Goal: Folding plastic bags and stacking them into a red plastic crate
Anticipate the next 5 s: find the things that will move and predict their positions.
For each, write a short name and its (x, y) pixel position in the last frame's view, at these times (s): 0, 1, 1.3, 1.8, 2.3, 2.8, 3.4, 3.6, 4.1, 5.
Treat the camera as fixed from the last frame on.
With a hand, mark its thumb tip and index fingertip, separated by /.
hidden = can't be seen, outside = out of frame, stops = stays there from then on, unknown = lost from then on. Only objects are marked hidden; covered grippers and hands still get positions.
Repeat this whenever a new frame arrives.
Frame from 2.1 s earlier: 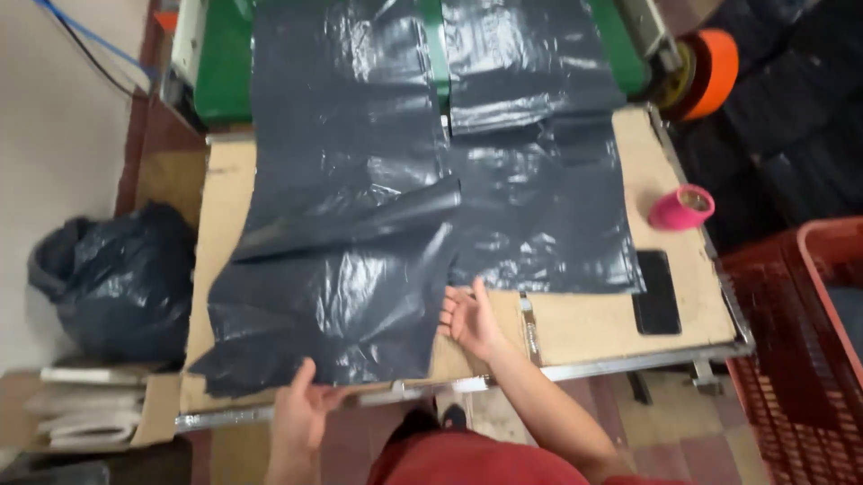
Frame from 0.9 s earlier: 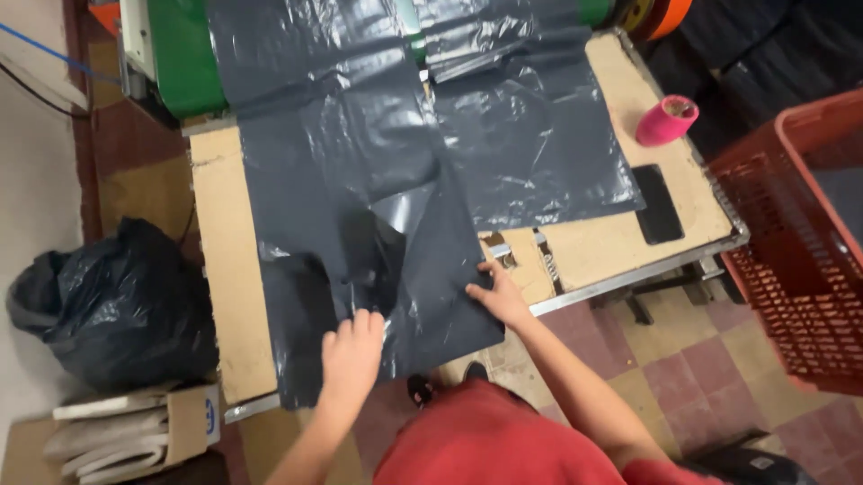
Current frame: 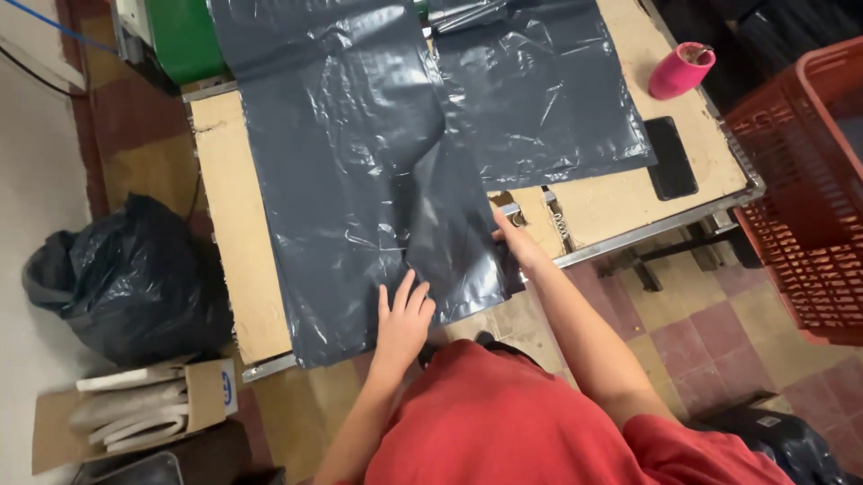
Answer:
black plastic bag: (361, 155) (359, 156) (389, 208) (398, 157) (395, 157) (393, 145) (389, 188) (391, 200) (402, 202) (351, 242)
black plastic bag: (533, 74) (533, 74) (533, 74) (533, 74) (533, 74) (533, 74) (533, 74) (533, 74) (533, 74) (527, 58)
left hand: (432, 305)/(427, 306) (346, 340)/(348, 316) (350, 412)/(347, 373) (306, 178)/(295, 164) (294, 140)/(278, 145) (357, 126)/(341, 114) (271, 178)/(314, 174) (266, 189)/(276, 195) (357, 293)/(351, 294) (301, 229)/(281, 230)
right hand: (492, 209)/(486, 236) (485, 227)/(479, 219) (549, 259)/(542, 239) (540, 119)/(534, 117) (447, 74)/(456, 71) (421, 59)/(403, 27) (469, 167)/(452, 159) (477, 203)/(459, 201) (406, 278)/(384, 242) (592, 146)/(599, 144)

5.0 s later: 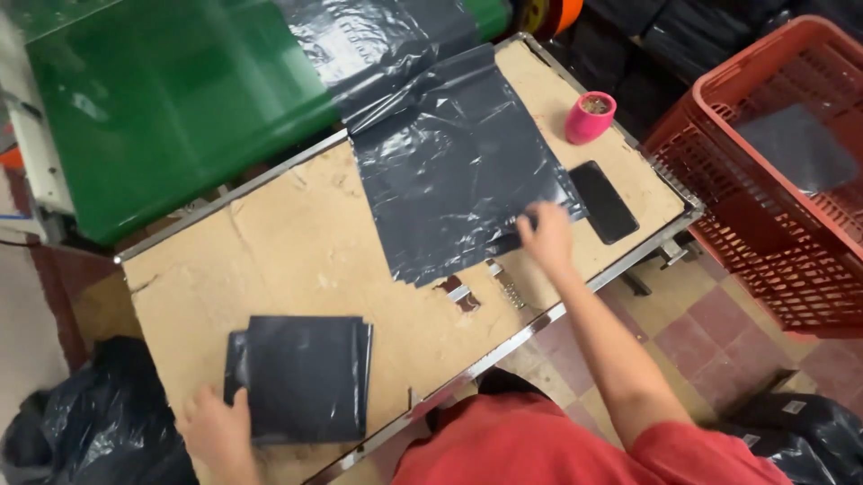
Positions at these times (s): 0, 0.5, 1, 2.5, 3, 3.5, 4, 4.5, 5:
black plastic bag: (302, 379) (289, 366) stops
black plastic bag: (438, 141) (422, 113) (419, 107) (451, 244) (439, 243) (444, 221) (463, 249) (451, 245) (498, 251)
left hand: (248, 380)/(228, 386) (445, 283)/(419, 246) (459, 277)/(416, 242) (339, 203)/(335, 215) (339, 195)/(332, 211) (332, 185)/(304, 184) (361, 267)/(364, 251) (422, 347)/(416, 321) (497, 248)/(487, 268)
right hand: (517, 221)/(524, 216) (531, 175)/(554, 155) (504, 129)/(514, 102) (491, 141)/(497, 141) (455, 127)/(471, 114) (468, 93)/(473, 76) (548, 175)/(544, 167) (530, 252)/(517, 240) (518, 313)/(505, 296)

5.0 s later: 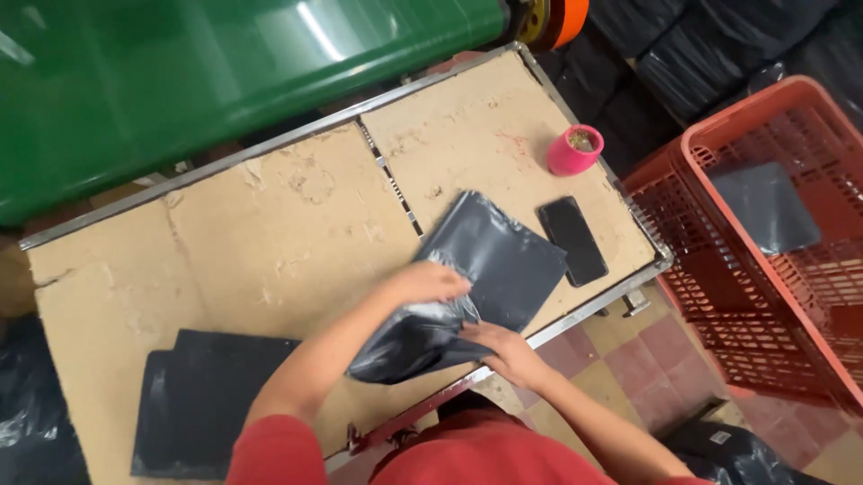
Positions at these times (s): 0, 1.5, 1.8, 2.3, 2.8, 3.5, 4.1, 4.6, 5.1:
black plastic bag: (209, 401) (230, 406) (240, 403) (227, 429) hidden hidden hidden hidden hidden
black plastic bag: (465, 283) (439, 332) (395, 365) (238, 397) (237, 392) (244, 412) (683, 278) (774, 200) (727, 216)
left hand: (464, 287)/(451, 304) (134, 428)/(135, 426) (169, 406)/(151, 406) (145, 434)/(134, 431) (188, 422)/(130, 415) (212, 389)/(202, 379) (701, 285)/(684, 237) (745, 172)/(737, 161) (687, 187)/(678, 182)
right hand: (478, 357)/(467, 335) (467, 337)/(467, 322) (401, 380)/(401, 355) (234, 438)/(252, 408) outside/(217, 462) (259, 472)/(265, 395) (740, 312)/(743, 302) (811, 222)/(814, 221) (787, 224)/(783, 245)

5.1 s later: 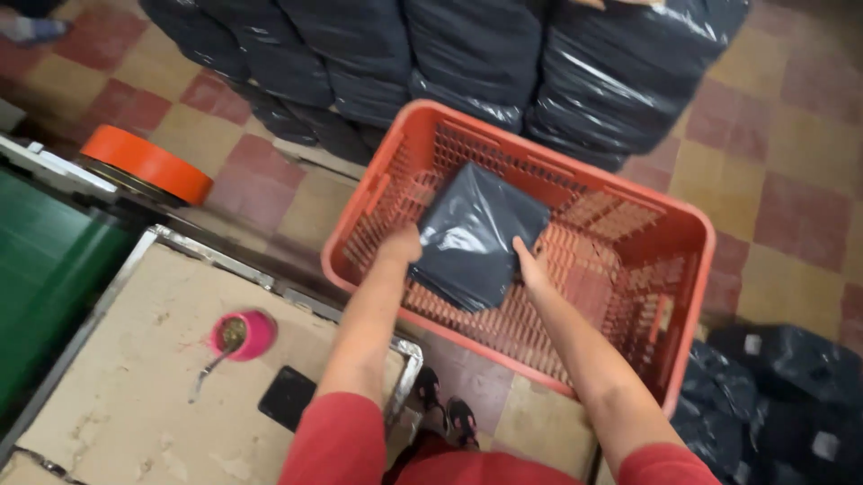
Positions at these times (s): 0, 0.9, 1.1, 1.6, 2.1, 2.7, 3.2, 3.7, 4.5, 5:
black plastic bag: (475, 236) (447, 250) (447, 250) hidden hidden hidden hidden hidden hidden hidden
black plastic bag: hidden hidden outside outside outside (33, 455) stops
left hand: (417, 242)/(414, 234) outside outside outside outside outside outside outside outside outside
right hand: (509, 231)/(531, 235) outside outside/(138, 483) (4, 384)/(51, 380) outside outside outside outside outside outside

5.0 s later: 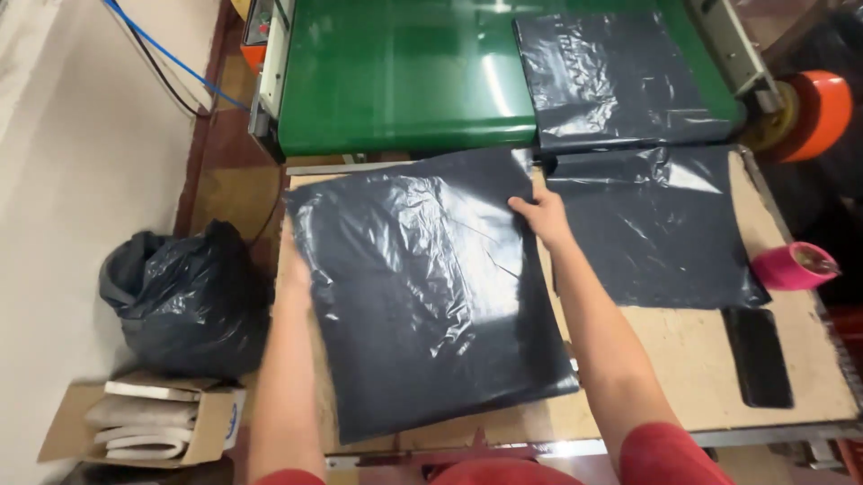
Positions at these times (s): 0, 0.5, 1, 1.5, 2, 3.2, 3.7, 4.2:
black plastic bag: (429, 290) (434, 284) (429, 286) (429, 336) (437, 356) (451, 364) (464, 361) (377, 361)
left hand: (274, 208)/(298, 216) (339, 265)/(332, 264) (458, 305)/(451, 275) (324, 282)/(360, 282) (359, 322)/(339, 308) (391, 464)/(375, 456) (393, 350)/(395, 351) (322, 349)/(311, 347)
right hand: (512, 204)/(517, 202) (490, 209)/(515, 192) (476, 191)/(501, 197) (523, 324)/(513, 318) (507, 401)/(512, 352) (413, 467)/(406, 413) (505, 381)/(498, 384) (564, 363)/(569, 349)

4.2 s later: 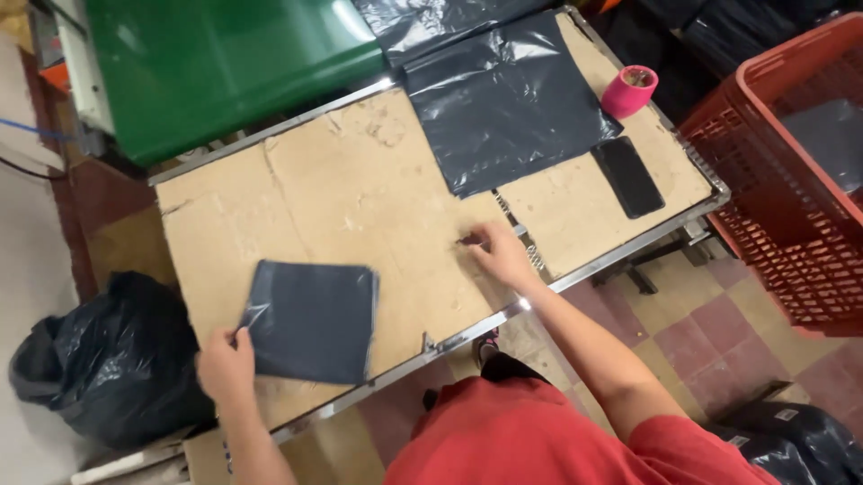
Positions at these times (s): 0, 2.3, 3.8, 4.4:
black plastic bag: (499, 88) (470, 220) (469, 247) (463, 230)
left hand: (248, 329)/(236, 332) (382, 141)/(352, 134) (343, 198)/(377, 189) (453, 305)/(445, 294)
right hand: (469, 247)/(471, 235) (606, 102)/(610, 90) (572, 195)/(567, 192) (572, 236)/(560, 233)

